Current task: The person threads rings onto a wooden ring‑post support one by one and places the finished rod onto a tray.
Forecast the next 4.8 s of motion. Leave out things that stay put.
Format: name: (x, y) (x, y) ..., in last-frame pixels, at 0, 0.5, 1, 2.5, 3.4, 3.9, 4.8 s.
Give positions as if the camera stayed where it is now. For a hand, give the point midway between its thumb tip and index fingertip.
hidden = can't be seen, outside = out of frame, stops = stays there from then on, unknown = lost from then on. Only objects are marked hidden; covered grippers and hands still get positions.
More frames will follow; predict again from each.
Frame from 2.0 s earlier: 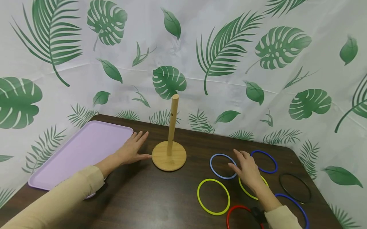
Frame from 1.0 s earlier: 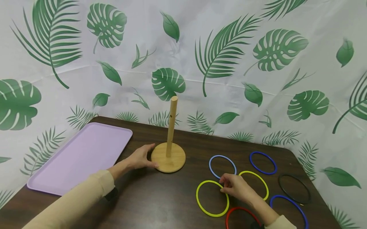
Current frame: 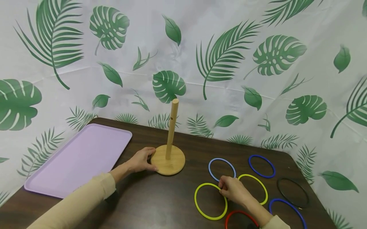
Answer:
yellow plastic ring: (210, 202) (210, 198) (211, 180) (187, 114) (172, 149) (171, 159) (169, 158)
right hand: (222, 190) (223, 188) (224, 172) (201, 111) (187, 143) (186, 153) (183, 153)

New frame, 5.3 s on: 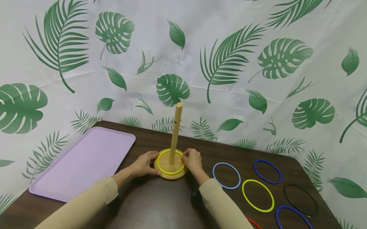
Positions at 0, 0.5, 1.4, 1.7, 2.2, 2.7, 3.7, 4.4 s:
red plastic ring: (248, 227) (248, 227) (248, 227) (248, 227) (248, 227) (248, 227) outside (230, 209)
right hand: (185, 156) (185, 156) (204, 159) (218, 173) (235, 203) (240, 216) (239, 216) (233, 191)

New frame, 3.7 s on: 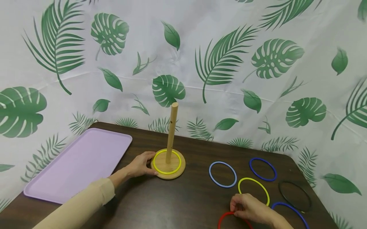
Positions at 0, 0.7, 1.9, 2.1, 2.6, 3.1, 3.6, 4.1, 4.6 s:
red plastic ring: (235, 226) (225, 206) (199, 130) (195, 123) (182, 116) (173, 123) (172, 136) (167, 157) (168, 162)
right hand: (235, 213) (229, 189) (210, 122) (207, 116) (195, 110) (187, 117) (184, 131) (180, 150) (180, 154)

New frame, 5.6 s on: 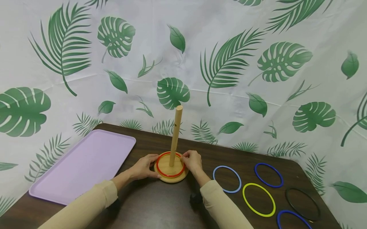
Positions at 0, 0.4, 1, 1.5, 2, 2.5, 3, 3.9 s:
light blue plastic ring: (227, 179) (227, 179) (227, 179) (227, 179) (227, 179) (227, 179) (223, 176) (221, 161)
right hand: (184, 158) (186, 155) (209, 154) (226, 157) (232, 165) (233, 168) (234, 169) (233, 156)

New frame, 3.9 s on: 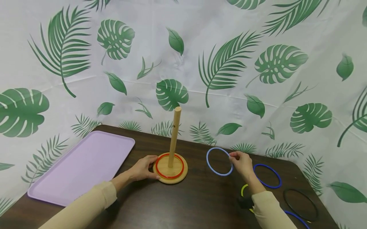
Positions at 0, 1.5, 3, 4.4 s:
light blue plastic ring: (220, 162) (196, 118) (176, 156) (171, 165)
right hand: (232, 157) (208, 113) (189, 150) (184, 158)

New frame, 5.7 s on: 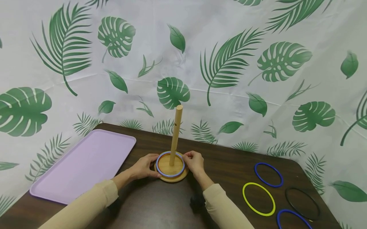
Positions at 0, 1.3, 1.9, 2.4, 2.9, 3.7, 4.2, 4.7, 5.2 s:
yellow plastic ring: (259, 199) (259, 199) (259, 199) (259, 199) (255, 195) (243, 176) (230, 149) (215, 128) (199, 120)
right hand: (185, 156) (248, 167) (261, 180) (264, 184) (264, 186) (255, 169) (242, 143) (227, 122) (212, 112)

